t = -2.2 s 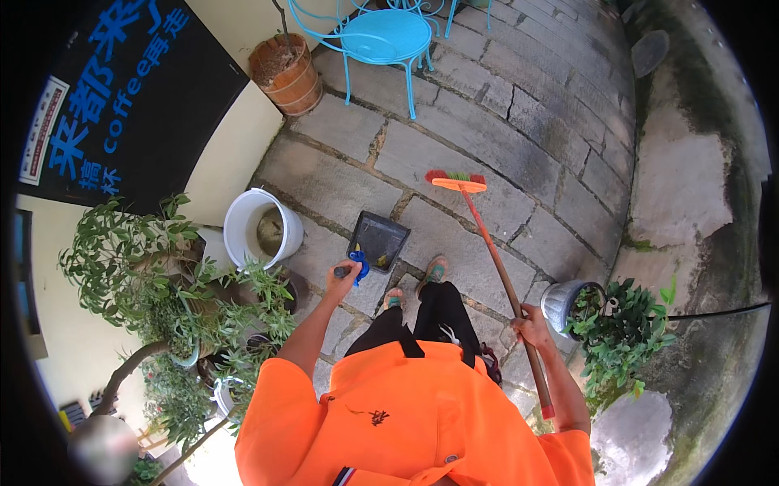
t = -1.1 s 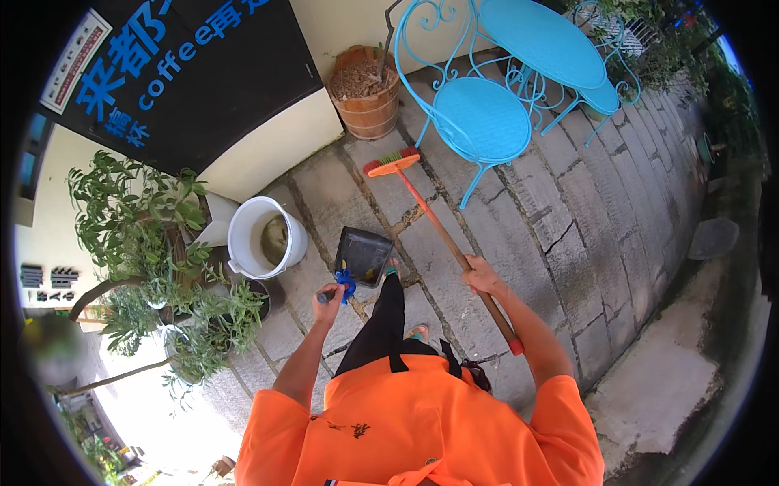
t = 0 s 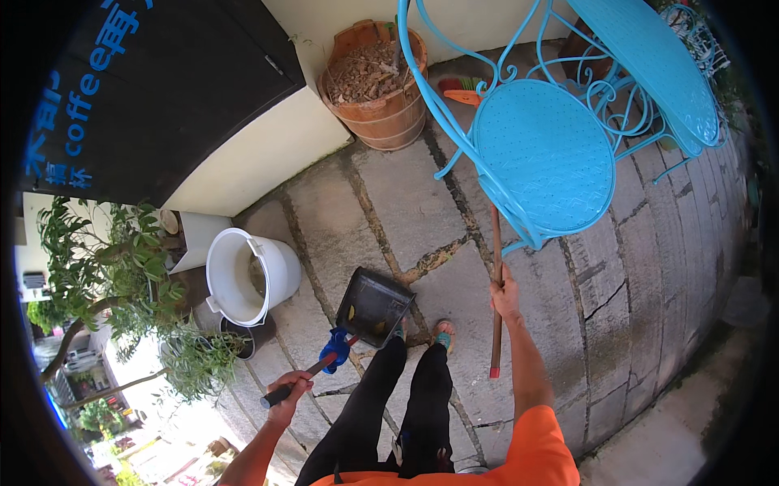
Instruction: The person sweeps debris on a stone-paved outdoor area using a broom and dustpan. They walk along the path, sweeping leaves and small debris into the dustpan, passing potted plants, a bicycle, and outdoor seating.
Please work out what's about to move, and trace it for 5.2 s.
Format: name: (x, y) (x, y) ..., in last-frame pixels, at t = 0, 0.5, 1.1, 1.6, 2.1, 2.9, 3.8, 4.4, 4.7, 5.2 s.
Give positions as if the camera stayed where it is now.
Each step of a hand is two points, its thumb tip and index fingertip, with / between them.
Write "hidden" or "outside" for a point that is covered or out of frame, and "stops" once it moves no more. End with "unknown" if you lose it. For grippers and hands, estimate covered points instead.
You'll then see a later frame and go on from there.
orange broom with long handle: (497, 237) (523, 282) (520, 305) (461, 376) (444, 384) (336, 293) (496, 398) (424, 462) (394, 425) (366, 483)
black long-handled dustpan with blue cloth: (363, 316) (359, 320) (362, 290) (358, 266) (350, 295) (300, 342) (321, 374) (348, 413) (334, 421) (318, 426)
left hand: (306, 382)/(307, 380) (321, 396)/(316, 397) (337, 320)/(333, 322) (347, 273)/(341, 275) (360, 323)/(353, 321) (304, 375)/(303, 374) (297, 399)/(298, 400) (332, 431)/(332, 431) (332, 439)/(331, 438) (321, 446)/(320, 445)
right hand: (495, 282)/(503, 263) (529, 341)/(541, 327) (511, 372)/(515, 368) outside outside (369, 339)/(363, 302) (510, 455)/(520, 406) outside/(475, 481) (427, 472)/(425, 435) outside

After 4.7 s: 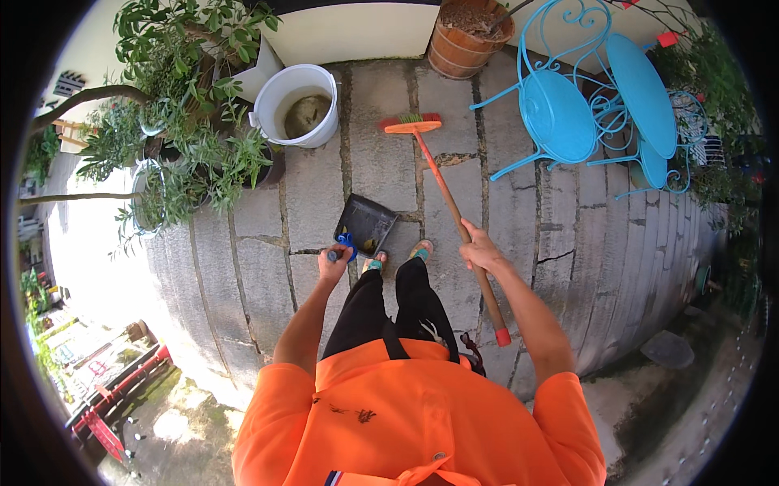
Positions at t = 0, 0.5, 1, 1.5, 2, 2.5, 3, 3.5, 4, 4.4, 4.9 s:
orange broom with long handle: (450, 204) (414, 258) (358, 232) (320, 268) (358, 259) (362, 246) (359, 237) (323, 303) (310, 305) (351, 331) (469, 319)
black long-handled dustpan with blue cloth: (360, 230) (338, 236) (306, 271) (295, 301) (297, 306) (295, 291) (283, 257) (268, 254) (268, 263) (296, 254) (396, 257)
left hand: (350, 250)/(346, 251) (329, 263)/(326, 264) (297, 301)/(298, 303) (281, 334)/(283, 335) (283, 347)/(284, 347) (271, 328)/(272, 328) (268, 277)/(266, 278) (258, 271)/(256, 272) (251, 275)/(250, 275) (280, 267)/(276, 267) (366, 244)/(362, 243)
right hand: (464, 257)/(465, 225) (468, 326)/(461, 292) (383, 266)/(377, 236) (366, 299)/(349, 274) (403, 287)/(384, 261) (389, 277)/(379, 251) (381, 289)/(382, 256) (362, 382)/(367, 351) (333, 371)/(338, 342) (357, 410)/(368, 383) (442, 361)/(455, 341)

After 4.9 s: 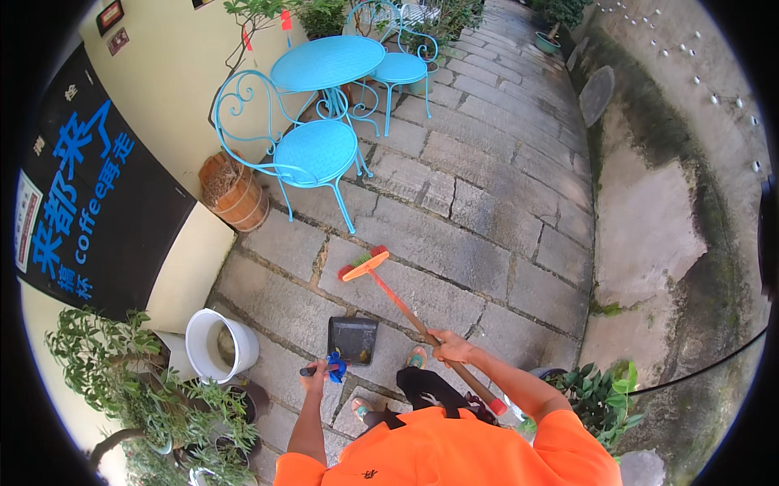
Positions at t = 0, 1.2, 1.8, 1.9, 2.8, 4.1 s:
orange broom with long handle: (408, 313) (567, 175) (576, 158) (577, 160) (560, 141) (583, 200)
black long-handled dustpan with blue cloth: (348, 345) (443, 175) (498, 112) (506, 110) (542, 114) (583, 164)
left hand: (322, 362)/(321, 364) (416, 172)/(416, 179) (479, 93)/(476, 98) (489, 90)/(485, 94) (534, 107)/(530, 104) (584, 146)/(581, 146)
right hand: (434, 354)/(428, 334) (564, 184)/(567, 187) (571, 155)/(571, 157) (571, 157)/(571, 158) (549, 131)/(548, 134) (568, 182)/(563, 184)

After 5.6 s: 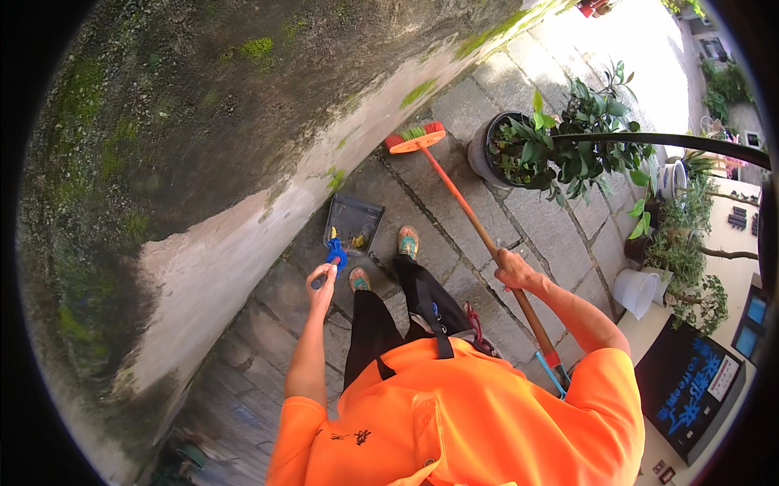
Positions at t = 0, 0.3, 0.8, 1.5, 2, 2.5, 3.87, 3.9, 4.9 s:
orange broom with long handle: (477, 226) (487, 237) (430, 290) (425, 302) (399, 361) (474, 354) (279, 384) (273, 389) (199, 416)
black long-handled dustpan with blue cloth: (351, 228) (350, 231) (340, 248) (319, 278) (316, 289) (320, 335) (306, 441) (306, 443) (304, 462)
left hand: (334, 268)/(331, 273) (333, 264)/(331, 270) (320, 275)/(320, 279) (299, 303)/(299, 303) (293, 313)/(294, 312) (279, 356)/(283, 356) (320, 457)/(324, 453) (322, 457)/(326, 454) (317, 471)/(319, 468)
right hand: (502, 265)/(505, 261) (531, 296)/(527, 286) (471, 338)/(468, 331) (442, 338)/(443, 336) (437, 407)/(430, 396) (475, 377)/(477, 377) (274, 381)/(273, 382) (270, 387)/(269, 388) (204, 417)/(202, 417)

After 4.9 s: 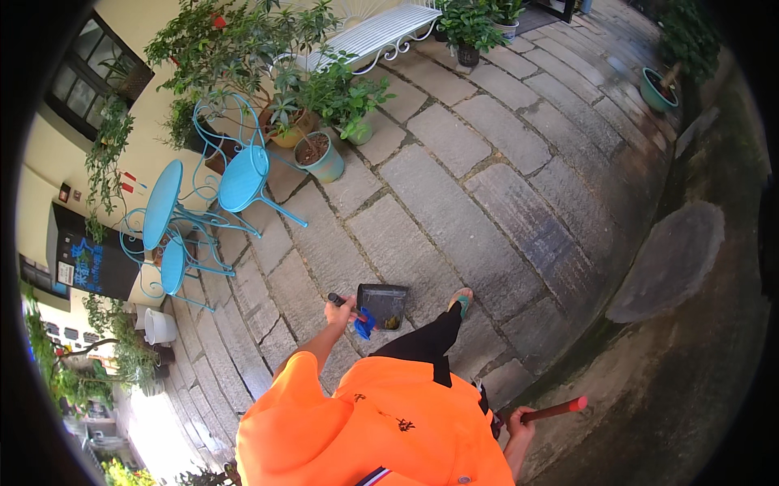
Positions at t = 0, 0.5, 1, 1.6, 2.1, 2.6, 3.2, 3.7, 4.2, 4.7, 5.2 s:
orange broom with long handle: (536, 414) (607, 315) (658, 220) (671, 154) (675, 113) (657, 76) (654, 53) (662, 71) (655, 59) (643, 43) (649, 44)
black long-handled dustpan with blue cloth: (377, 309) (449, 205) (529, 124) (570, 71) (581, 49) (584, 43) (602, 32) (624, 47) (624, 51) (620, 46) (605, 28)
left hand: (354, 294)/(351, 300) (419, 198)/(416, 203) (497, 109)/(496, 116) (558, 66)/(555, 70) (575, 45)/(573, 48) (579, 38)/(578, 41) (601, 33)/(599, 32) (624, 47)/(621, 46) (624, 52)/(621, 51) (619, 45)/(617, 46) (599, 24)/(598, 25)
right hand: (529, 409)/(532, 411) (623, 304)/(625, 305) (666, 214)/(669, 214) (680, 150)/(682, 153) (679, 108)/(681, 110) (657, 75)/(660, 75) (662, 56)/(663, 55) (662, 70)/(664, 71) (660, 57)/(661, 59) (658, 45)/(659, 45) (653, 45)/(657, 46)

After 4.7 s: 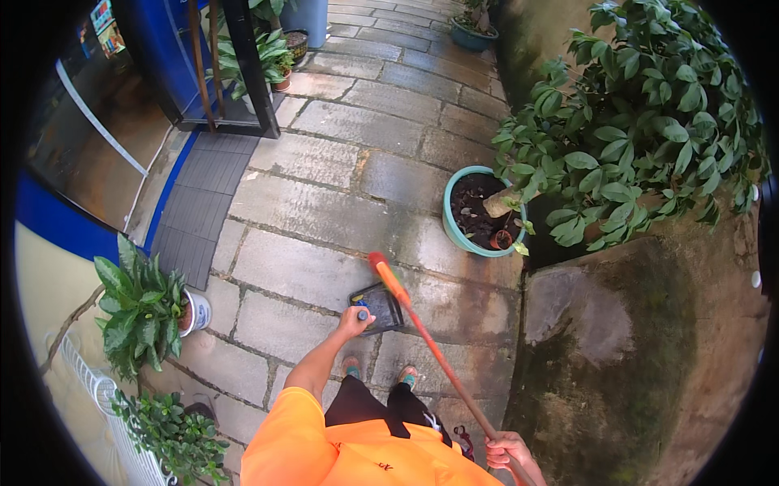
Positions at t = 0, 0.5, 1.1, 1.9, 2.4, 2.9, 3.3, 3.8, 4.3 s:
orange broom with long handle: (446, 367) (467, 336) (444, 139) (473, 87) (495, 102) (463, 80) (477, 85) (489, 67) (540, 136)
black long-handled dustpan with blue cloth: (376, 310) (324, 279) (304, 191) (387, 74) (456, 64) (470, 78) (475, 82) (477, 83) (496, 75)
left hand: (375, 316)/(369, 315) (305, 283)/(303, 288) (273, 192)/(271, 198) (365, 69)/(361, 71) (439, 57)/(435, 57) (470, 82)/(466, 81) (467, 82)/(464, 80) (468, 80)/(465, 78) (483, 61)/(480, 59)
right hand: (492, 441)/(493, 442) (480, 357)/(494, 361) (465, 166)/(468, 168) (465, 90)/(468, 91) (484, 101)/(484, 103) (445, 65)/(446, 66) (455, 69)/(457, 72) (471, 48)/(471, 51) (533, 133)/(534, 131)

